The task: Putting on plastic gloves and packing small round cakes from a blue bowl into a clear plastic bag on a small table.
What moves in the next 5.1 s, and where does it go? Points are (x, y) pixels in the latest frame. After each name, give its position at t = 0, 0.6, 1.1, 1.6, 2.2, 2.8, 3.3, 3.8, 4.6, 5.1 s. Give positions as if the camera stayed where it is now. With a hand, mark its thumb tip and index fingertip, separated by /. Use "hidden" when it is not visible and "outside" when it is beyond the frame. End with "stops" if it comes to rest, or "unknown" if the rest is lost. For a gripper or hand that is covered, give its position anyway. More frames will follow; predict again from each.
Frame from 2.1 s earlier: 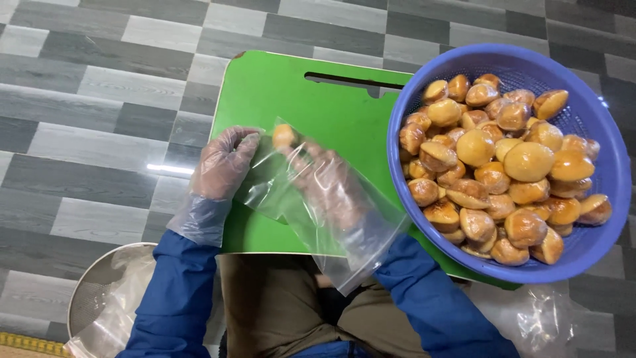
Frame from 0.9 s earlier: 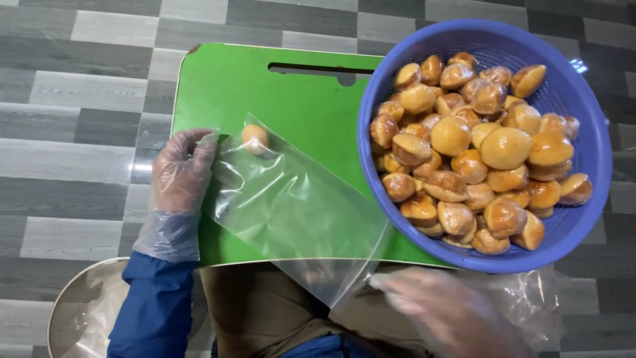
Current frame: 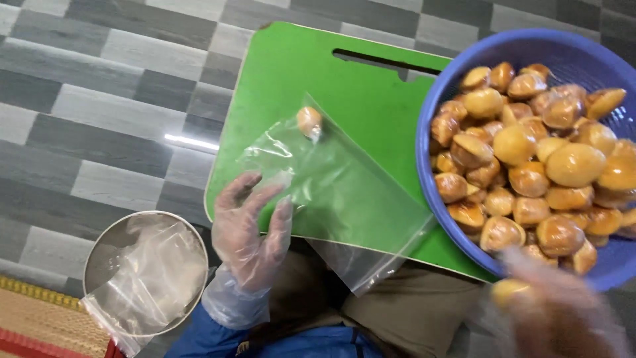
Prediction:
clear plastic zip bag: (333, 194) (333, 183) (331, 179) (329, 190) (313, 202) (322, 220) (324, 223) (347, 224) (352, 221) (349, 227)
oval golden cake: (513, 293) (409, 300) (393, 292) (384, 271) (319, 221) (279, 184) (277, 174) (288, 168) stops
browned round cake: (502, 235) (502, 235) (502, 235) (502, 235) (502, 235) (502, 235) (502, 235) (502, 235) (502, 235) (488, 262)
left hand: (289, 203)/(282, 186) (398, 295)/(395, 247) (367, 255)/(370, 217) (370, 261)/(373, 248) (368, 275)/(368, 269) (385, 305)/(383, 297) (377, 311)/(374, 284) (280, 192)/(276, 166) (278, 187)/(279, 158) (275, 189)/(274, 161)
right hand: (516, 297)/(513, 266) (406, 292)/(403, 260) (394, 276)/(385, 241) (384, 281)/(378, 253) (322, 225)/(307, 204) (289, 192)/(294, 165) (284, 188)/(291, 170) (293, 189)/(304, 168) (482, 313)/(484, 298) (479, 272)/(495, 240)

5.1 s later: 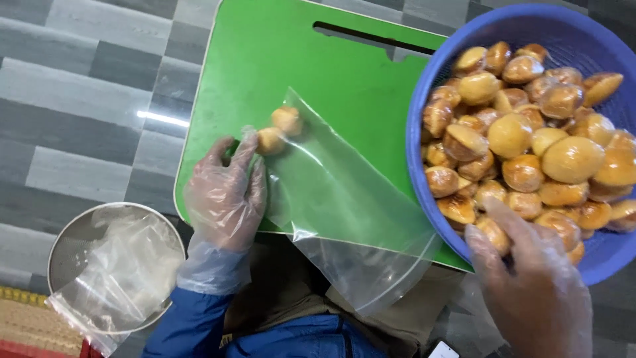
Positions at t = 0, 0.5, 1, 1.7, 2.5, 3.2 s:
clear plastic zip bag: (343, 204) (344, 201) (340, 205) (332, 194) (307, 186) (299, 188)
browned round cake: (491, 236) (475, 332) (397, 270) (313, 197) (265, 168) (224, 181)
left hand: (256, 163)/(253, 130) (257, 163)/(252, 132) (255, 167)/(248, 133) (248, 173)/(221, 150) (340, 248)/(334, 272) (341, 243)/(332, 267)
right hand: (481, 246)/(499, 212) (463, 327)/(459, 306) (376, 279)/(382, 275) (300, 220)/(301, 177) (270, 186)/(260, 149) (301, 153)/(255, 109)

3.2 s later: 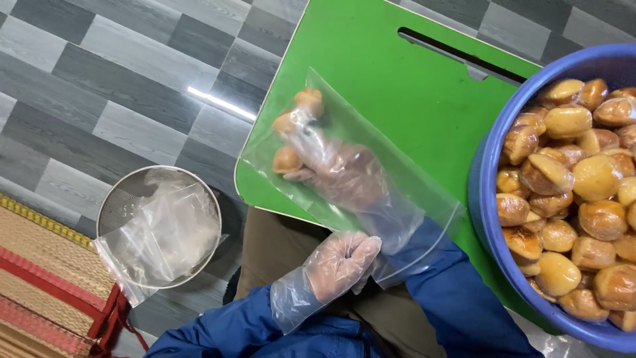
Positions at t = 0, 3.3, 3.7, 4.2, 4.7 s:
clear plastic zip bag: (350, 181) (362, 187) (362, 172) (398, 179) (395, 182)
oval golden cake: (289, 123) (297, 115) (298, 102) (309, 98) (309, 98)
browned round cake: (288, 159) hidden hidden (282, 118) (282, 118)
dark-topped small cake: (523, 244) (523, 244) (523, 244) (523, 244) (538, 223)
left hand: (375, 246)/(362, 268) (286, 135)/(294, 103) (297, 126)/(301, 96) (332, 115)/(317, 71) (355, 209)/(363, 185)
right hand: (370, 144)/(336, 90) (344, 138)/(331, 105) (353, 166)/(356, 128) (439, 252)/(447, 217) (539, 239)/(559, 204)

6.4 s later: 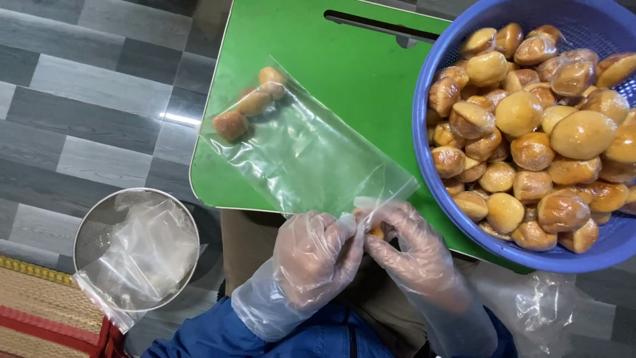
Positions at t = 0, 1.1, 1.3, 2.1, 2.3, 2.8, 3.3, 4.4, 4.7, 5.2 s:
clear plastic zip bag: (310, 154) (282, 166) (263, 168) (272, 182) (289, 184) (307, 178) (337, 165) (334, 157) (338, 161) (330, 162)
dark-topped small cake: (374, 231) (250, 164) (221, 170) (210, 194) (220, 181) (239, 162) (264, 142) (262, 133) stops
left hand: (357, 229)/(357, 220) (342, 240)/(336, 235) (342, 245)/(335, 242) (347, 275)/(337, 251) (220, 209)/(213, 212) (224, 155)/(200, 116) (252, 142)/(232, 105) (263, 137)/(251, 104) (265, 137)/(254, 98) (263, 137)/(248, 100)
right hand: (366, 245)/(362, 218) (243, 176)/(236, 159) (270, 119)/(221, 99) (233, 181)/(207, 162) (258, 167)/(235, 134) (263, 159)/(246, 111) (271, 150)/(274, 129) (307, 121)/(303, 72) (360, 198)/(346, 165) (599, 238)/(623, 220)

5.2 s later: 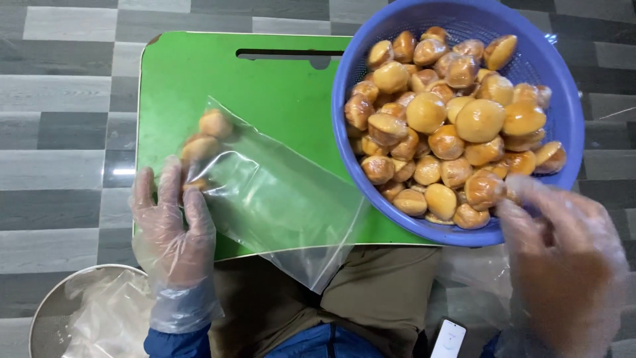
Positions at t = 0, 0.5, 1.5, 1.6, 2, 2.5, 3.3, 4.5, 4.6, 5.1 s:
glossy brown round cake: (484, 190) (488, 247) (276, 200) (248, 184) (219, 168) (221, 170) hidden hidden hidden hidden
small orange-brown cake: (471, 216) (471, 216) (471, 216) (471, 216) (471, 216) (471, 216) (471, 216) (483, 220) (483, 220) (374, 278)
left hand: (198, 193)/(175, 163) (196, 192)/(173, 160) (200, 194)/(177, 166) (202, 192)/(177, 165) (202, 193)/(178, 165) (202, 190)/(176, 162) (232, 191)/(222, 156) (235, 190)/(224, 157) (234, 190)/(224, 156) (232, 191)/(217, 158)
right hand: (507, 212)/(519, 192) (469, 266)/(483, 237) (266, 215)/(257, 190) (252, 191)/(241, 176) (229, 190)/(219, 141) (252, 155)/(228, 149) (281, 200)/(267, 177) (476, 229)/(491, 206) (480, 226)/(495, 209) (363, 290)/(351, 257)

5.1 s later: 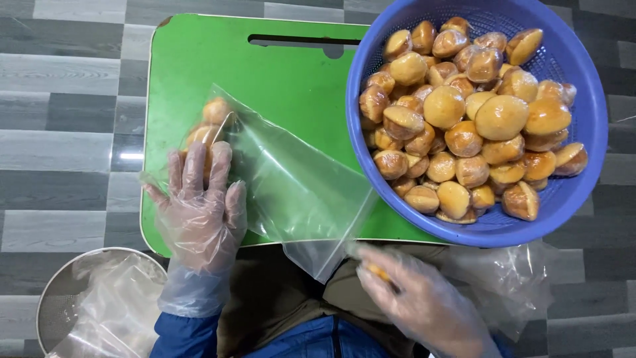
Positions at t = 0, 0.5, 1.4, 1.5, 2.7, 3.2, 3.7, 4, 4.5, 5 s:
clear plastic zip bag: (285, 184) (283, 184) (282, 180) (282, 180) (278, 179) (278, 180) (277, 180) (280, 181) (273, 192) (273, 192)
small orange-brown cake: (378, 272) (305, 201) (243, 153) (245, 152) (233, 128) (231, 125) (231, 131) stops
large yellow oval cake: (501, 117) (501, 117) (501, 117) (501, 117) (501, 117) (501, 117) (501, 117) (501, 117) (482, 125) (483, 238)
left hand: (238, 180)/(225, 145) (243, 180)/(230, 145) (242, 181)/(227, 146) (243, 181)/(227, 146) (247, 183)/(232, 145) (247, 184)/(230, 147) (247, 183)/(229, 144) (238, 178)/(222, 143) (191, 202)/(179, 178) (176, 201)/(166, 183)
right hand: (367, 283)/(357, 250) (302, 204)/(294, 187) (245, 165)/(239, 124) (247, 167)/(239, 121) (247, 142)/(241, 116) (235, 142)/(246, 146) (301, 210)/(292, 191) (370, 257)/(357, 242) (472, 147)/(499, 99) (460, 247)/(471, 207)

